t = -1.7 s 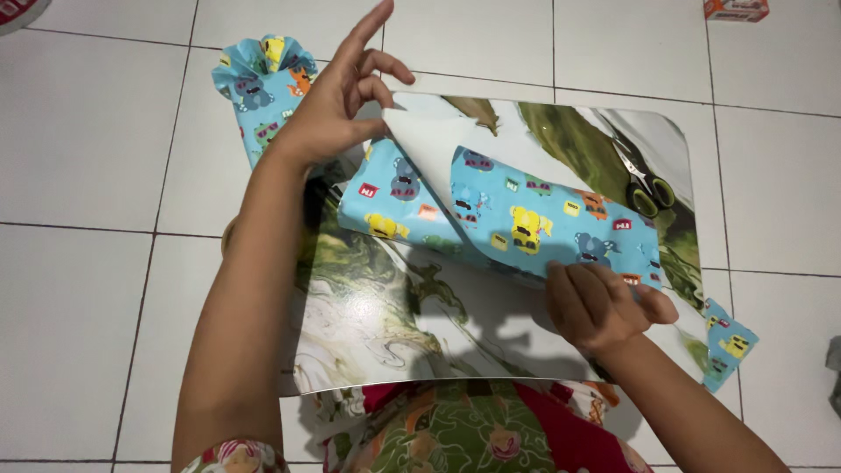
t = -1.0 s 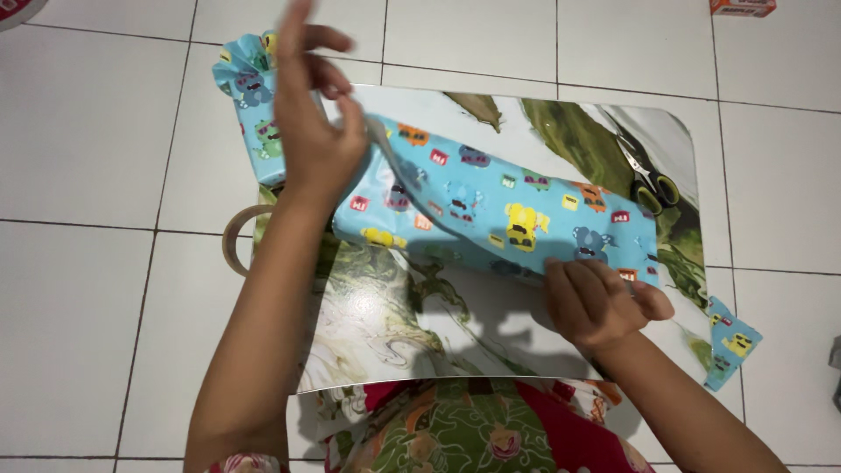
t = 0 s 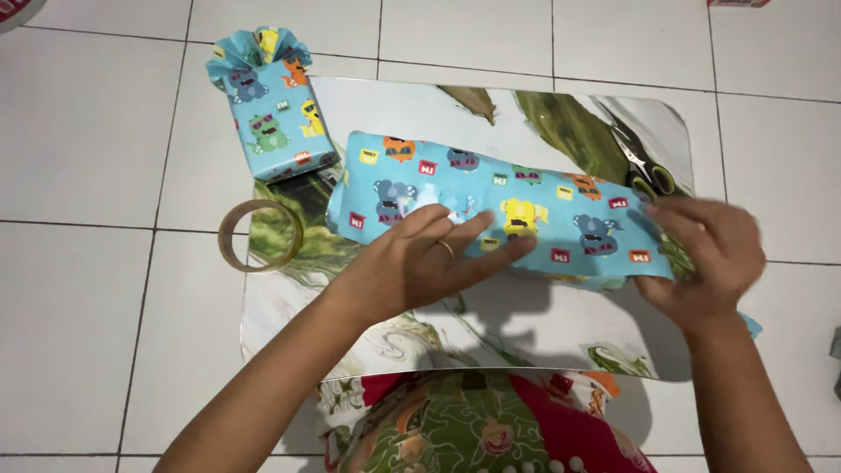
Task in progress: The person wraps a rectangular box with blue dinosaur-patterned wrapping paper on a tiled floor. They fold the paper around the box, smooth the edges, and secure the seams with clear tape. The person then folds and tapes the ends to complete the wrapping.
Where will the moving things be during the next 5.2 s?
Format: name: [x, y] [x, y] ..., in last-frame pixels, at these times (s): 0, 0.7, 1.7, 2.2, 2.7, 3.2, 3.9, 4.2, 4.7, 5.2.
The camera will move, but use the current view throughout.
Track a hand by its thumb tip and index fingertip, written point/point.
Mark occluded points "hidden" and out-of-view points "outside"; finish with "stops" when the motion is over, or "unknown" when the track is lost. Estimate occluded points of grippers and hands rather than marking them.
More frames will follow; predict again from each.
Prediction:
blue dinosaur wrapping paper sheet: [499, 213] [490, 218] [489, 236] [484, 217] [496, 222] [498, 222] [503, 214] [508, 214] [506, 216] [500, 223]
piece of clear tape: hidden hidden hidden [532, 53] [547, 72] [551, 95] [681, 234] [677, 254] [665, 254] hidden
left hand: [445, 230]/[535, 241] [446, 230]/[528, 261] [481, 185]/[539, 151] [451, 151]/[515, 89] [450, 159]/[538, 96] [457, 159]/[545, 106] [452, 156]/[530, 106] [454, 153]/[525, 106] [458, 158]/[529, 111] [462, 162]/[535, 120]
right hand: [630, 239]/[645, 209] [648, 288]/[655, 258] [520, 244]/[482, 165] [505, 272]/[501, 184] [620, 84]/[604, 56] [594, 84]/[587, 77] [690, 234]/[687, 233] [685, 252]/[691, 253] [671, 254]/[690, 252] [642, 82]/[627, 77]

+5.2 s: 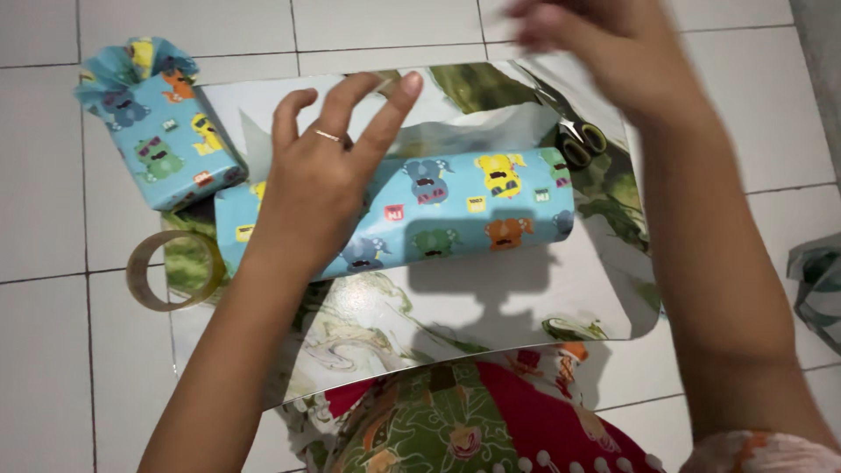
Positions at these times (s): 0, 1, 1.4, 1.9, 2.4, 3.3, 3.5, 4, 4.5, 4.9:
blue dinosaur wrapping paper sheet: [401, 210] [399, 197] [400, 195] [376, 203] [382, 204] [390, 203] [398, 206] [392, 210] stops
left hand: [352, 145]/[408, 87] [345, 137]/[378, 80] [342, 140]/[363, 82] [308, 155]/[301, 99] [296, 165]/[307, 102] [324, 152]/[339, 89] [342, 150]/[369, 91] [336, 143]/[365, 77] [337, 139]/[359, 78] [338, 145]/[368, 80]
right hand: [542, 16]/[527, 11] [647, 170]/[651, 165] [630, 172]/[641, 166] [614, 179]/[622, 177] [641, 148]/[650, 152] [635, 127]/[658, 110] [574, 75]/[565, 67] [362, 82]/[360, 69] [355, 81]/[352, 65] [395, 77]/[400, 69]

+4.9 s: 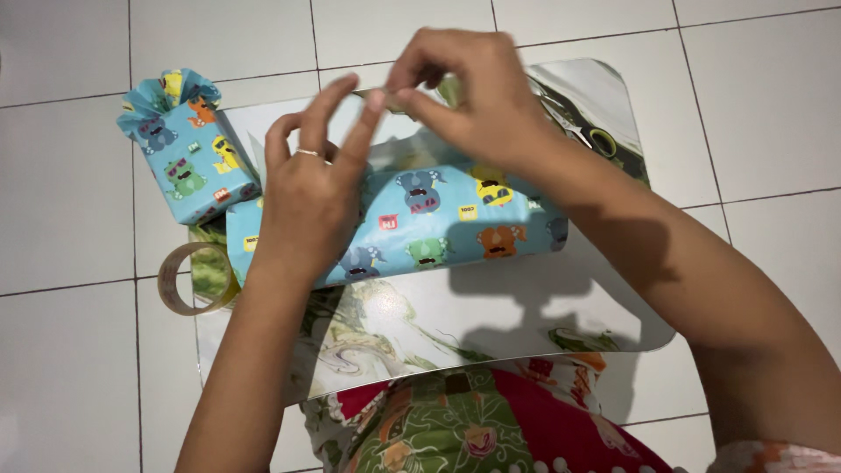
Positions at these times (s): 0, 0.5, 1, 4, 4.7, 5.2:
blue dinosaur wrapping paper sheet: [401, 219] [397, 205] [394, 204] [371, 215] [372, 186] [372, 186]
orange and green Paseo tissue pack: hidden hidden hidden [379, 213] [446, 266] [433, 259]
left hand: [350, 157]/[374, 98] [346, 156]/[362, 95] [334, 158]/[354, 100] [313, 99]/[309, 65] [273, 289]/[325, 261] [292, 300]/[318, 254]
right hand: [403, 93]/[407, 87] [689, 190]/[683, 187] [659, 198]/[680, 203] [405, 307]/[377, 203] [556, 244]/[533, 212] [530, 255]/[512, 207]

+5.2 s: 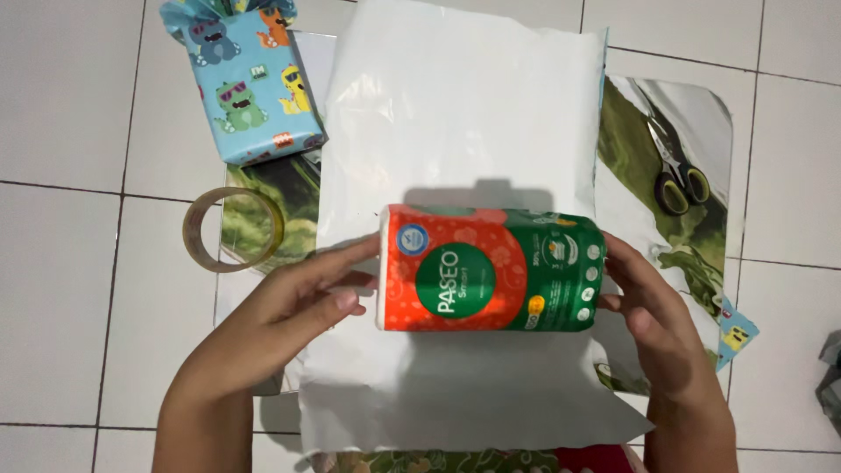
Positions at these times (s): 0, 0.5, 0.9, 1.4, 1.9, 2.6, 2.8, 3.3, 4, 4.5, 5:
blue dinosaur wrapping paper sheet: [467, 191] [467, 191] [468, 196] [473, 263] [473, 261] [466, 245] [461, 228] [475, 137] [489, 135] [490, 133] [491, 148]
orange and green Paseo tissue pack: [490, 271] [484, 263] [484, 263] [484, 263] [486, 220] [486, 216] [458, 200] [458, 106] [495, 119] [531, 132] [513, 125]
left hand: [352, 299]/[376, 244] [341, 285]/[355, 235] [292, 426]/[321, 385] [324, 260]/[316, 269] [333, 238]/[345, 249] [340, 231]/[353, 232] [342, 221]/[372, 201] [358, 116]/[350, 113] [493, 137]/[469, 121] [481, 120]/[462, 128] [471, 128]/[464, 118]
right hand: [639, 316]/[590, 237] [631, 300]/[608, 241] [617, 429]/[605, 403] [648, 288]/[647, 291] [630, 261]/[632, 265] [554, 314]/[574, 246] [482, 328]/[499, 203] [505, 232]/[509, 109] [496, 238]/[522, 118] [472, 258]/[501, 128] [478, 238]/[535, 138]

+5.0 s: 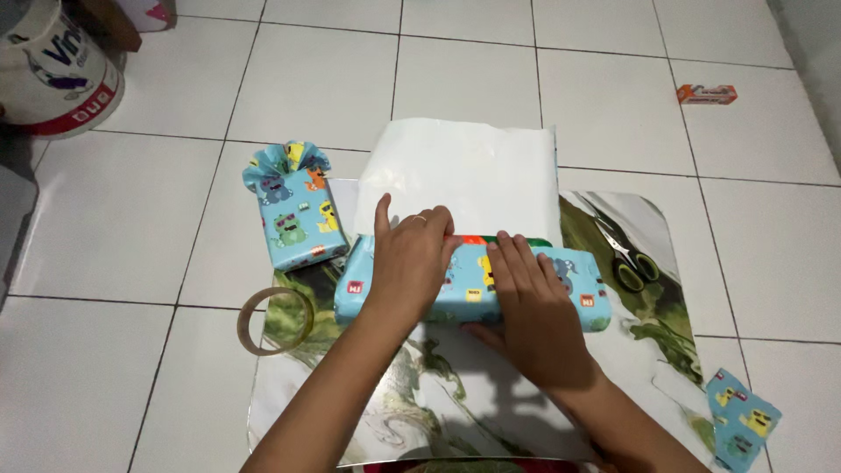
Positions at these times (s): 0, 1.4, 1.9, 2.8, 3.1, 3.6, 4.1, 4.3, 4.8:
blue dinosaur wrapping paper sheet: [467, 256] [469, 234] [473, 262] [470, 265] [475, 263] [475, 265] [474, 264] [475, 264] [477, 272]
left hand: [452, 244]/[446, 237] [506, 313]/[493, 255] [508, 312]/[498, 277] [472, 313]/[455, 285] [337, 232]/[329, 204] [363, 227]/[374, 207] [342, 209]/[332, 216] [320, 213]/[309, 212] [314, 216]/[333, 231]
right hand: [467, 328]/[496, 247] [503, 137]/[522, 134] [524, 283]/[520, 276] [510, 302]/[508, 294] [514, 301]/[514, 299] [514, 303]/[516, 298] [516, 301]/[516, 299] [517, 303]/[516, 299] [519, 301]/[523, 305]

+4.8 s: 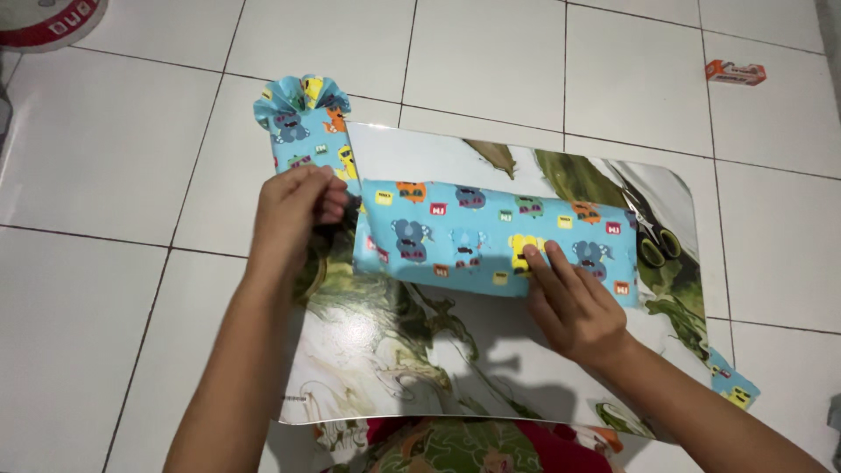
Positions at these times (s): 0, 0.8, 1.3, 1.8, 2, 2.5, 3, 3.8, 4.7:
blue dinosaur wrapping paper sheet: [497, 243] [492, 242] [491, 238] [488, 236] [488, 235] [488, 237] [489, 237] [495, 231] [507, 278]
left hand: [330, 172]/[348, 190] [367, 225]/[360, 191] [416, 235]/[422, 217] [477, 270]/[525, 235] [475, 271]/[526, 238] [478, 269]/[525, 237] [481, 271]/[527, 245] [469, 283]/[495, 180] [498, 300]/[520, 241]
right hand: [538, 276]/[541, 280] [540, 277]/[538, 273] [534, 278]/[535, 276] [532, 285]/[532, 277] [532, 287]/[528, 285] [618, 288]/[615, 287] [569, 295]/[582, 254] [526, 290]/[528, 192] [552, 278]/[513, 240]

